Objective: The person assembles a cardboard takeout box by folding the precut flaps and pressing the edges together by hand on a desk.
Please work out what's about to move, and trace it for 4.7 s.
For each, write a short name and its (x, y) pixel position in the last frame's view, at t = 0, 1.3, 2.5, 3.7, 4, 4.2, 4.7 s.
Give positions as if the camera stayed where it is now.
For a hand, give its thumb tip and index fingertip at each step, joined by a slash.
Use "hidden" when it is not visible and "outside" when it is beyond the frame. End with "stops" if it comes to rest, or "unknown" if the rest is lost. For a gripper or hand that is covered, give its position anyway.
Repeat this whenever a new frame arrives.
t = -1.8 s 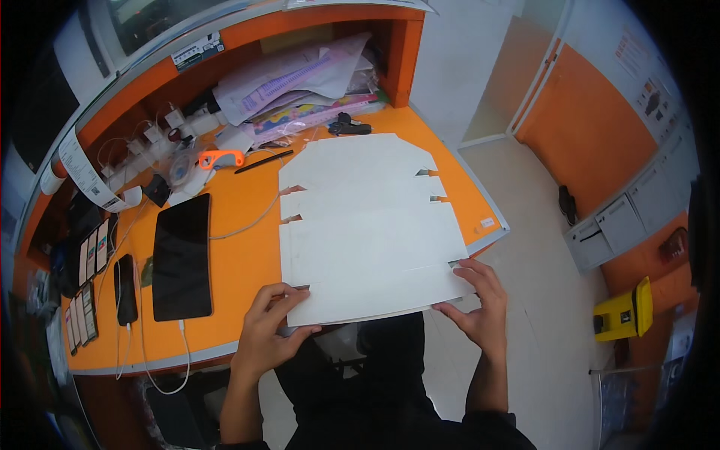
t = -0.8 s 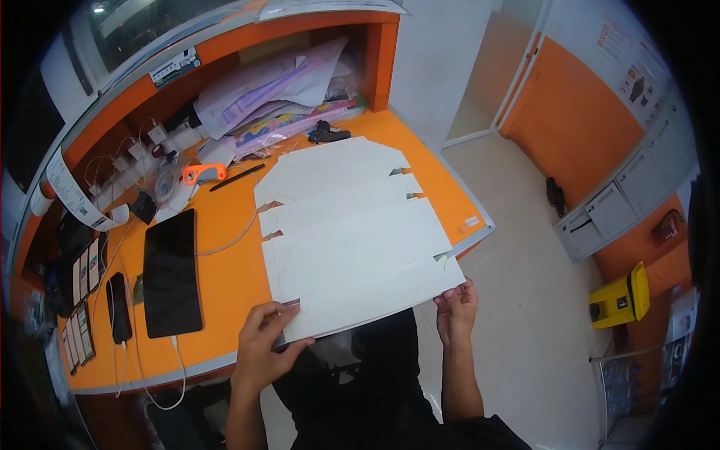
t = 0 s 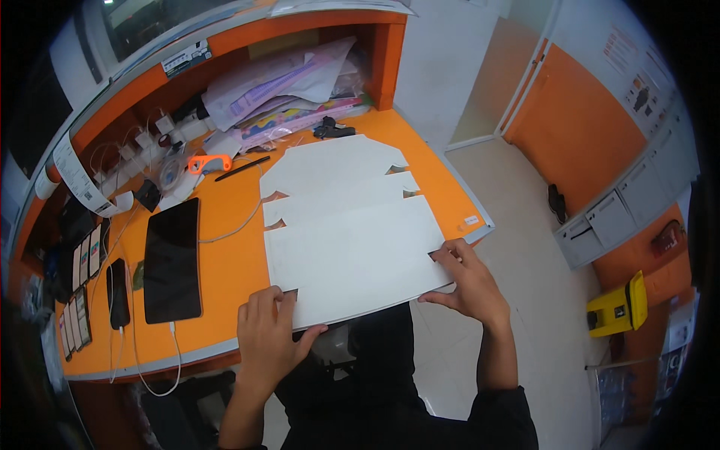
precut cardboard takeout box blank: (347, 232) (350, 228) (349, 229) (348, 226) (345, 221) (345, 209) (341, 218)
left hand: (318, 330)/(292, 296) (320, 332)/(305, 298) (309, 332)/(306, 308) (335, 315)/(332, 292) (330, 295)/(330, 285) (334, 261)/(326, 257) (329, 267)/(328, 229)
right hand: (425, 300)/(437, 260) (425, 303)/(435, 268) (431, 299)/(436, 272) (390, 298)/(377, 281) (382, 286)/(376, 273) (365, 256)/(370, 249) (347, 247)/(331, 213)

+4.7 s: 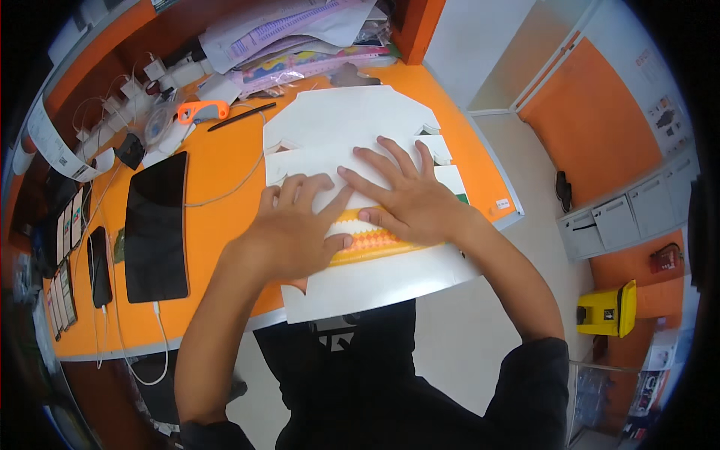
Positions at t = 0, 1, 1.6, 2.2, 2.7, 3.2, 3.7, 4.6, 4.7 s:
precut cardboard takeout box blank: (358, 180) (366, 220) (371, 221) (370, 242) (371, 250) (374, 235) (347, 268) (377, 224) (372, 230)
left hand: (340, 237)/(340, 191) (338, 325)/(354, 300) (338, 317)/(357, 282) (358, 379)/(355, 318) (335, 303)/(345, 212) (385, 353)/(387, 270) (360, 330)/(375, 284) (370, 326)/(394, 294) (370, 333)/(391, 302)
right hand: (363, 215)/(346, 173) (360, 155)/(360, 122) (399, 139)/(377, 123) (380, 257)/(373, 235) (379, 263)/(361, 230) (383, 177)/(348, 160) (418, 287)/(349, 260) (382, 142)/(383, 114) (388, 150)/(388, 122)

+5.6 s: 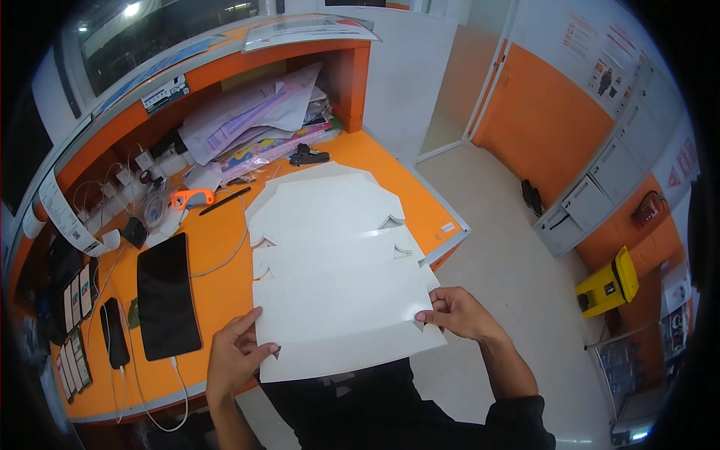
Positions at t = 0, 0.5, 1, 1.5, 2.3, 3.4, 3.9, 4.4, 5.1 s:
precut cardboard takeout box blank: (340, 276) (338, 280) (344, 289) (335, 270) (330, 263) (332, 267) (333, 275) (329, 275) (331, 268)
left hand: (275, 350)/(259, 313) (277, 355)/(262, 318) (295, 376)/(279, 336) (313, 368)/(288, 334) (340, 344)/(359, 325) (353, 341)/(368, 323) (358, 346)/(372, 326) (338, 340)/(350, 332) (333, 318)/(339, 260)
right hand: (416, 322)/(420, 312) (418, 320)/(425, 307) (425, 292)/(438, 282) (413, 273)/(417, 239) (395, 237)/(399, 216) (383, 224)/(375, 212) (384, 271)/(379, 247) (378, 272)/(372, 252) (373, 321)/(367, 239)

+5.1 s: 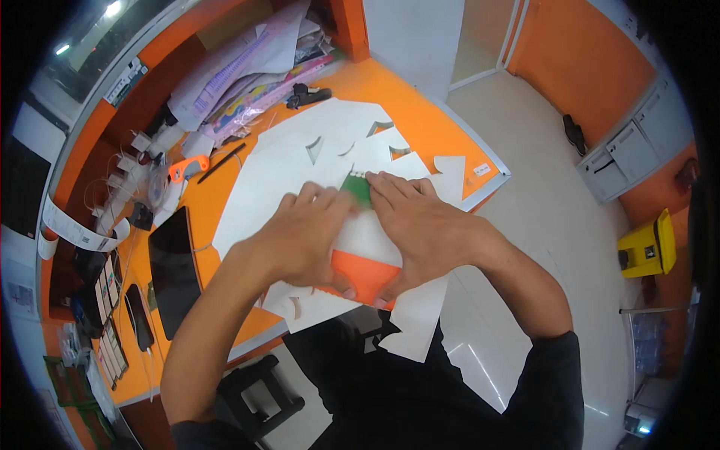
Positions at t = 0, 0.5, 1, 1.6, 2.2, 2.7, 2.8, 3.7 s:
precut cardboard takeout box blank: (335, 231) (336, 238) (328, 234) (327, 223) (339, 241) (345, 256) (341, 248) (329, 231)
left hand: (342, 289)/(348, 217) (350, 288)/(363, 186) (287, 311)/(299, 295) (388, 295)/(346, 236) (407, 304)/(353, 243) (410, 326)/(378, 263) (400, 316)/(366, 262) (328, 275)/(321, 265)
right hand: (385, 295)/(378, 193) (385, 292)/(379, 204) (410, 185)/(400, 145) (290, 165)/(261, 150) (341, 213)/(295, 208) (372, 252)/(315, 249) (366, 222)/(298, 226) (425, 327)/(422, 325)

